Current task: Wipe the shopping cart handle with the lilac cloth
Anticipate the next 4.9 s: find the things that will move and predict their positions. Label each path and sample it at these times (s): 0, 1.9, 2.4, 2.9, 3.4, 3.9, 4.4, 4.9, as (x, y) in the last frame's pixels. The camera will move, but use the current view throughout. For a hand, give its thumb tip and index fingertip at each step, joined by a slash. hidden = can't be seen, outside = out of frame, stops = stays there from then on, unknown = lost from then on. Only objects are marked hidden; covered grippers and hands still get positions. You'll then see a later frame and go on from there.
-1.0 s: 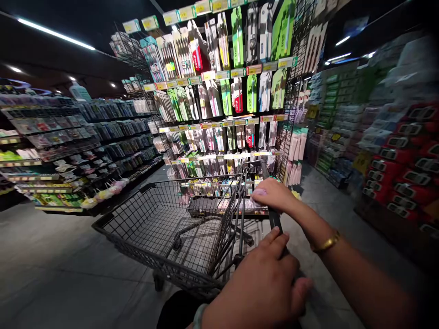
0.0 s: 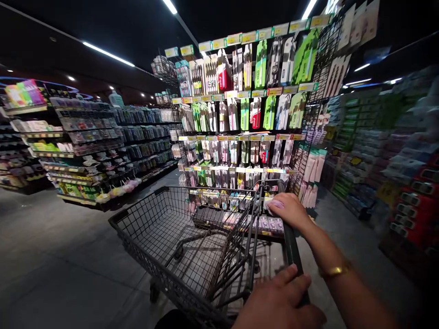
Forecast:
lilac cloth: (276, 205) hidden (291, 266) (242, 254) (237, 239) (240, 200) (237, 225) (238, 222)
black wire shopping cart: (206, 241) (200, 238) (200, 236) (198, 243) (196, 240) (196, 243) stops
left hand: outside/(319, 319) (231, 265)/(226, 268) (251, 308)/(231, 294) (249, 312)/(229, 296) (248, 306)/(228, 291) (249, 306)/(228, 291) (249, 305)/(229, 291) (248, 236)/(226, 203)

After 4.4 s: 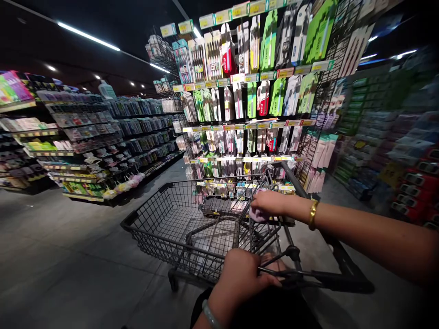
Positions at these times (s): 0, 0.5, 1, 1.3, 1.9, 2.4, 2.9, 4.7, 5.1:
lilac cloth: (257, 213) (263, 211) (269, 203) (267, 206) (264, 197) (255, 209) (262, 209) hidden hidden
black wire shopping cart: (223, 232) (228, 231) (229, 225) (231, 222) (236, 223) (236, 225) (233, 220) (236, 223) (236, 226)
left hand: (283, 284)/(258, 272) (275, 223)/(247, 193) (275, 204)/(268, 195) (271, 207)/(265, 202) (264, 199)/(263, 193) (259, 211)/(255, 207) (261, 217)/(261, 208) unknown
right hand: (263, 215)/(259, 213) (249, 196)/(246, 204) (287, 219)/(282, 211) (288, 221)/(282, 213) (286, 221)/(280, 213) (286, 222)/(281, 214) stops

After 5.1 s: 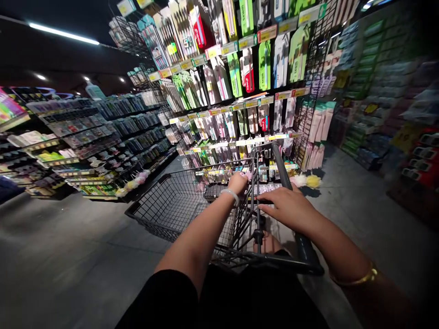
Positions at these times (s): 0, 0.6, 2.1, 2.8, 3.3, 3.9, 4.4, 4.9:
lilac cloth: hidden (247, 195) (229, 245) (244, 248) (235, 245) (238, 230) (247, 223) (247, 225)
black wire shopping cart: (213, 212) (213, 208) (208, 209) (211, 212) (212, 214) (219, 209) (225, 208) (231, 210)
right hand: (260, 204)/(258, 199) (261, 203)/(259, 198) (255, 257)/(266, 251) (258, 256)/(276, 258) (274, 255)/(294, 264) (305, 235)/(316, 239) (272, 221)/(278, 225) (273, 220)/(283, 228)

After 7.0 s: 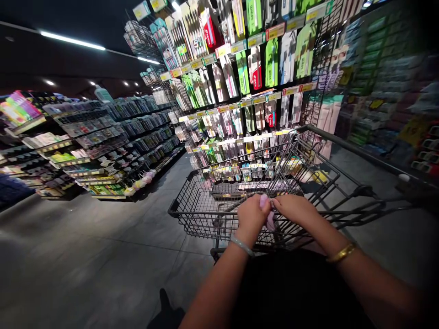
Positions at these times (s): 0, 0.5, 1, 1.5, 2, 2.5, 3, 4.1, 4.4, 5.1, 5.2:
lilac cloth: (266, 207) (264, 209) (263, 205) (241, 208) (246, 219) (234, 215) (242, 212) (247, 217) (241, 223) (264, 222) (266, 219)
black wire shopping cart: (259, 196) (257, 196) (253, 198) (252, 200) (253, 202) (251, 197) stops
left hand: (268, 203)/(261, 207) (263, 192)/(256, 200) (252, 197)/(253, 193) (228, 210)/(228, 217) (236, 219)/(225, 200) (231, 204)/(232, 190) (250, 223)/(245, 210) (252, 230)/(250, 219) (244, 226)/(248, 217) (266, 211)/(260, 215) (269, 209)/(262, 213)
right hand: (275, 200)/(279, 208) (268, 199)/(268, 195) (269, 212)/(259, 196) (240, 215)/(241, 210) (235, 201)/(235, 206) (239, 195)/(240, 191) (250, 211)/(255, 215) (256, 212)/(263, 218) (255, 212)/(263, 219) (290, 205)/(305, 218) (292, 204)/(306, 217)

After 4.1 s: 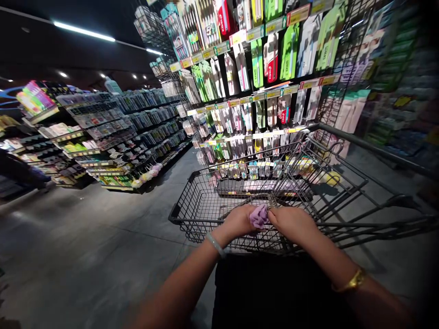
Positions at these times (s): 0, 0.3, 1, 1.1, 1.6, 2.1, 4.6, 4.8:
lilac cloth: (259, 217) (253, 223) (277, 224) (280, 220) (301, 224) (316, 205) (328, 156) (325, 155)
black wire shopping cart: (262, 197) (261, 196) (258, 198) (261, 198) (272, 201) (263, 194) (258, 187) (255, 188)
left hand: (264, 231)/(262, 219) (256, 226)/(260, 217) (280, 212)/(272, 215) (284, 210)/(275, 214) (314, 204)/(297, 212) (294, 180)/(289, 177) (342, 235)/(340, 235) (335, 233)/(333, 234)
right hand: (269, 212)/(276, 219) (268, 212)/(276, 219) (308, 208)/(323, 222) (310, 206)/(324, 220) (318, 206)/(315, 199) (332, 210)/(321, 190) (309, 170)/(309, 173) (304, 170)/(304, 172)

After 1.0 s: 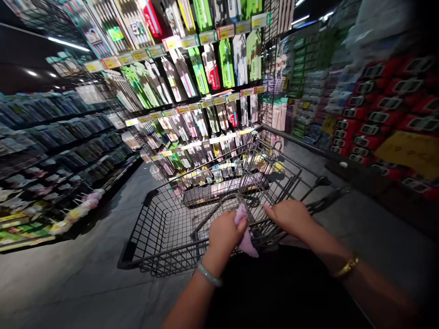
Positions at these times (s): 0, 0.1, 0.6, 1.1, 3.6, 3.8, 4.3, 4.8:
lilac cloth: (244, 228) (245, 224) (262, 222) (269, 202) (271, 154) (269, 153) (267, 169) (274, 168)
black wire shopping cart: (223, 207) (225, 206) (235, 207) (225, 203) (221, 195) (219, 196) (211, 199) (215, 195)
left hand: (244, 216)/(238, 221) (246, 213)/(240, 219) (268, 201)/(258, 211) (249, 184)/(245, 179) (291, 223)/(290, 222) (287, 223)/(286, 222) (276, 222)/(273, 221) (272, 217)/(270, 216)
right hand: (265, 205)/(278, 213) (266, 203)/(278, 211) (271, 202)/(268, 195) (281, 202)/(270, 187) (260, 168)/(260, 171) (257, 169)/(257, 171) (259, 184)/(259, 186) (264, 187)/(263, 189)

